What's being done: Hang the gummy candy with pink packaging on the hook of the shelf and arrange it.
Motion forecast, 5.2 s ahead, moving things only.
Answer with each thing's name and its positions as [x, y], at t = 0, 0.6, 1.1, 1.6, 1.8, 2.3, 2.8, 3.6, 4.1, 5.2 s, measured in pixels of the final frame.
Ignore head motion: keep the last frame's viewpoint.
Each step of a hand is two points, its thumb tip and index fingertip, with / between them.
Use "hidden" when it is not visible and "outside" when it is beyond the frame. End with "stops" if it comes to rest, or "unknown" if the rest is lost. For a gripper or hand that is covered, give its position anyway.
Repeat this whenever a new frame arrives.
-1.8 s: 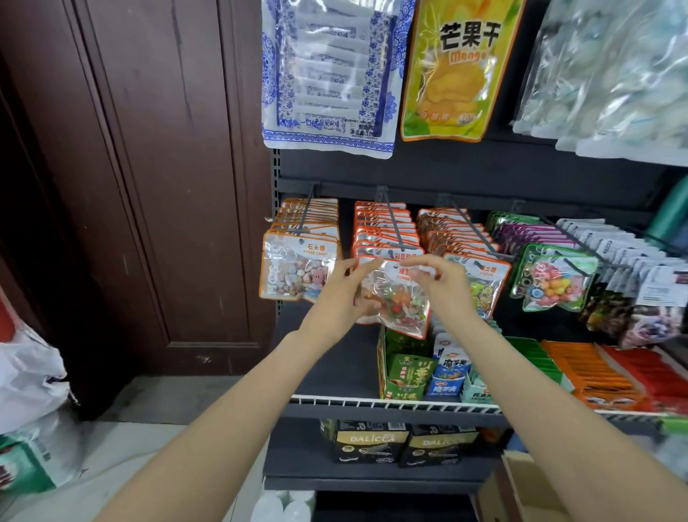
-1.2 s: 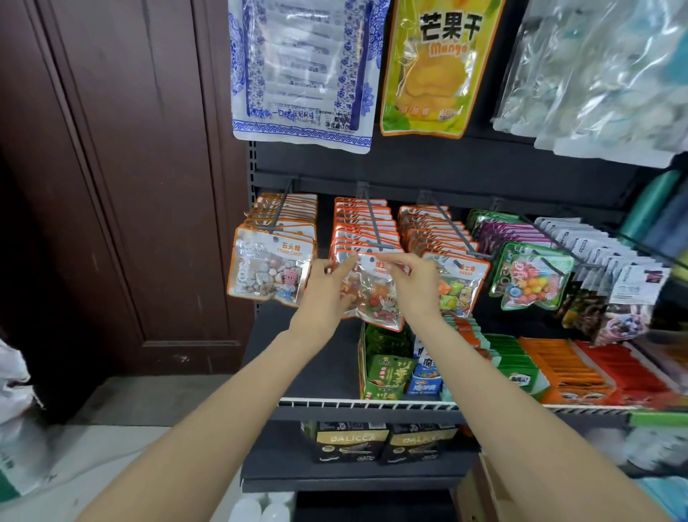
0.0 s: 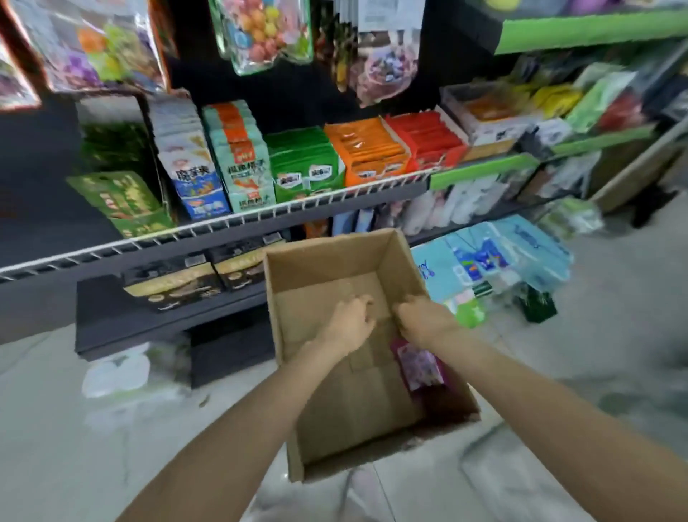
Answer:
pink gummy candy packet: [421, 367] [380, 341] [301, 246] [83, 86] [78, 48] [251, 25] [271, 27] [259, 15] [262, 27] [262, 27]
left hand: [369, 315]/[372, 298] [386, 333]/[369, 305] [288, 236]/[285, 221] [73, 100]/outside [63, 62]/outside [224, 36]/outside [244, 33]/outside [233, 24]/outside outside outside
right hand: [405, 321]/[398, 313] [383, 310]/[381, 314] [316, 240]/[309, 206] [125, 78]/[91, 3] [90, 39]/outside [258, 19]/outside [277, 15]/outside [273, 44]/outside outside outside

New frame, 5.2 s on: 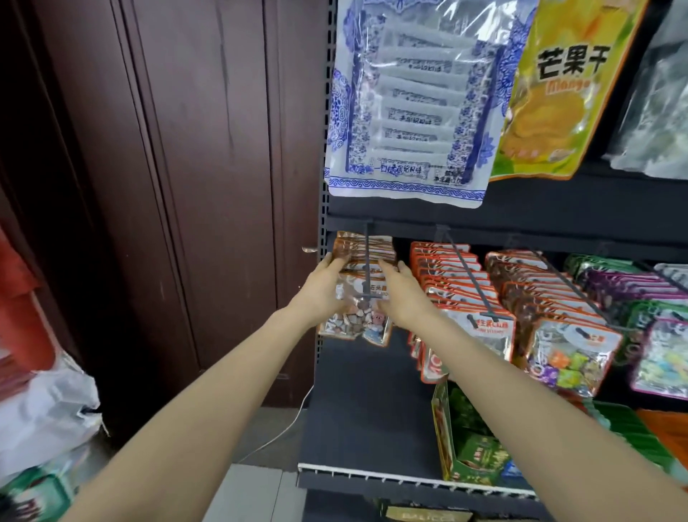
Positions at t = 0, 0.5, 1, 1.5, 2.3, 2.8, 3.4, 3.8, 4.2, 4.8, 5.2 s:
red-orange edged gummy candy packet: [475, 339] [475, 339] [475, 339] [475, 339] [475, 339] [475, 339] [475, 339] [475, 339] [478, 350] [466, 332] [457, 337]
left hand: [352, 305]/[349, 252] [329, 255]/[341, 241] [355, 258]/[354, 240] [354, 249]/[360, 238] [357, 271]/[356, 260] [349, 295]/[362, 263] [354, 285]/[356, 264] [386, 250]/[400, 241] [455, 357]/[459, 275] [447, 326]/[449, 262] [438, 261]/[437, 258]
right hand: [379, 303]/[380, 255] [401, 255]/[394, 229] [371, 251]/[373, 242] [370, 254]/[374, 255] [379, 279]/[379, 259] [380, 302]/[375, 266] [369, 298]/[380, 263] [445, 253]/[424, 247] [491, 349]/[481, 280] [468, 328]/[466, 265] [488, 270]/[469, 255]

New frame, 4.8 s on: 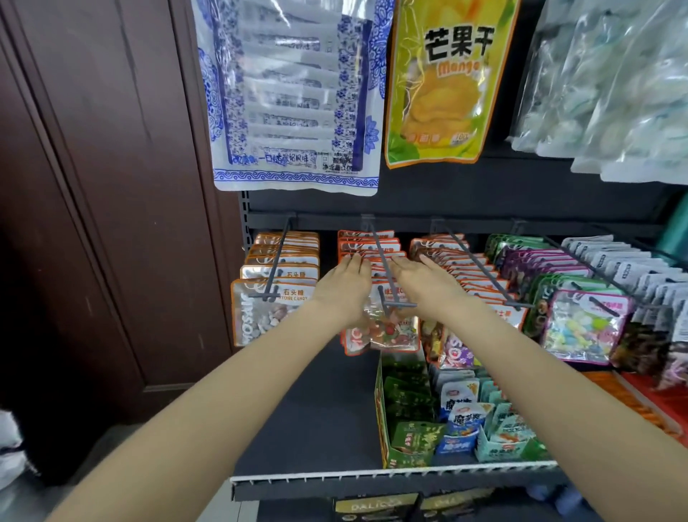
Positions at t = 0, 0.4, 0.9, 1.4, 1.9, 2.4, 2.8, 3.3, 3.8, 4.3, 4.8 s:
orange-edged fruit candy packets: [478, 301] [478, 301] [478, 301] [478, 301] [478, 301] [488, 329] [483, 317] [471, 319] [461, 315] stops
left hand: [367, 317]/[367, 252] [356, 252]/[358, 248] [356, 244]/[348, 248] [363, 243]/[366, 237] [370, 248]/[371, 258] [489, 327]/[483, 284] [452, 332]/[461, 265] [473, 300]/[457, 265] [430, 250]/[434, 242] [433, 251]/[434, 241] [447, 256]/[436, 249]
right hand: [388, 317]/[384, 254] [403, 257]/[388, 244] [386, 246]/[383, 250] [389, 248]/[385, 245] [401, 264]/[395, 256] [544, 306]/[512, 267] [485, 340]/[484, 274] [493, 320]/[480, 263] [469, 241]/[459, 234] [470, 242]/[460, 231] [475, 259]/[471, 242]

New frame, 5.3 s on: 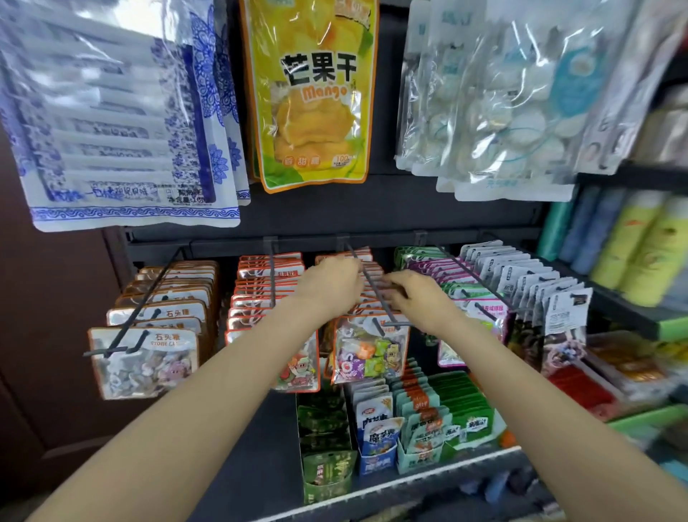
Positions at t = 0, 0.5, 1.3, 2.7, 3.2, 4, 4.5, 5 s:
pink gummy candy packet: [476, 328] [476, 328] [476, 328] [452, 334] [456, 334] [456, 330] [483, 332] [477, 320]
left hand: [356, 272]/[355, 270] [460, 286]/[459, 265] [460, 339]/[448, 276] [432, 258]/[416, 249] [435, 253]/[422, 239] [462, 325]/[441, 270] [490, 280]/[487, 259] [592, 330]/[551, 276]
right hand: [388, 287]/[380, 273] [527, 273]/[501, 267] [485, 336]/[479, 281] [448, 261]/[441, 253] [459, 257]/[450, 245] [476, 326]/[464, 273] [523, 292]/[506, 263] [639, 296]/[615, 285]

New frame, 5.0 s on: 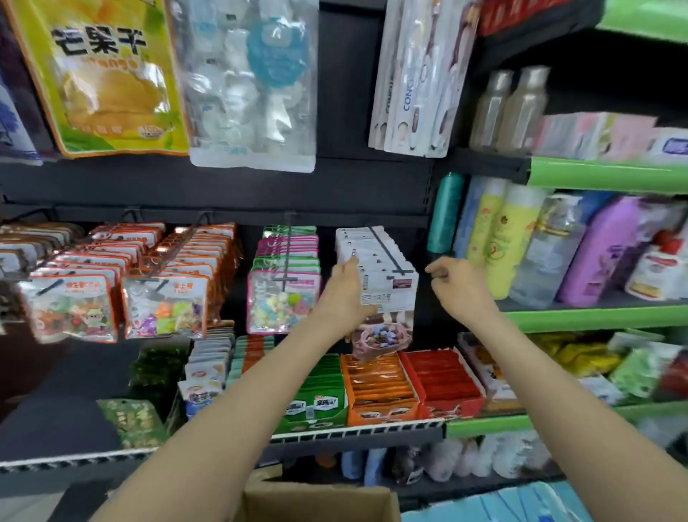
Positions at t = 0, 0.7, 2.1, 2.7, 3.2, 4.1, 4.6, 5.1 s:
white chocolate candy packets: [383, 301] [370, 295] [372, 298] [372, 303] [370, 304] [384, 293] [394, 293] [389, 298]
left hand: [379, 310]/[357, 255] [379, 304]/[343, 252] [359, 234]/[354, 228] [357, 231]/[349, 227] [356, 233]/[346, 223] [369, 254]/[370, 239] [392, 318]/[352, 258] [379, 336]/[352, 302]
right hand: [438, 281]/[426, 269] [383, 296]/[389, 257] [383, 240]/[381, 233] [372, 235]/[369, 227] [368, 231]/[368, 221] [394, 255]/[388, 242] [396, 312]/[413, 258] [398, 331]/[421, 279]

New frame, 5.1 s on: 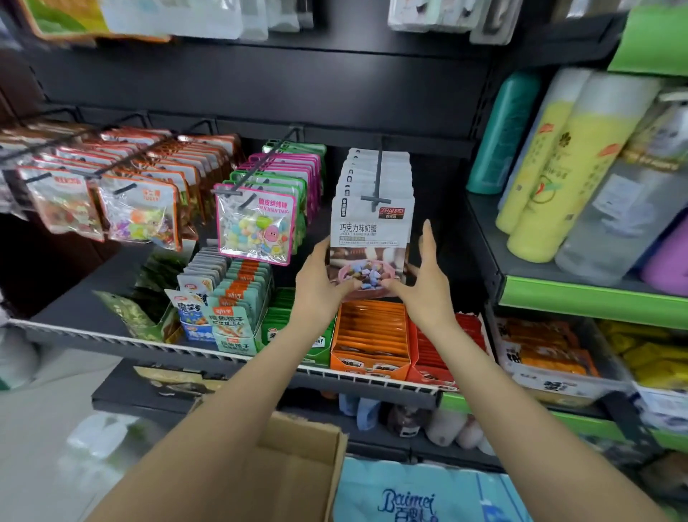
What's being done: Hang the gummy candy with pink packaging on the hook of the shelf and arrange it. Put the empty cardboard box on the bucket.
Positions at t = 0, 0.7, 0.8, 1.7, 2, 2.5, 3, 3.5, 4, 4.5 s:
cardboard box: [279, 468] [279, 468] [279, 468] [279, 468] outside outside hidden hidden hidden hidden
white chocolate candy packets: [371, 237] [369, 245] [370, 245] [336, 283] [336, 283] hidden hidden hidden hidden hidden
left hand: [359, 282]/[335, 237] [352, 286]/[341, 281] [351, 284]/[340, 287] [209, 458]/[214, 457] outside/[146, 495] outside outside unknown
right hand: [383, 279]/[427, 220] [386, 283]/[400, 290] [385, 280]/[398, 287] [281, 510]/[293, 491] outside outside outside unknown

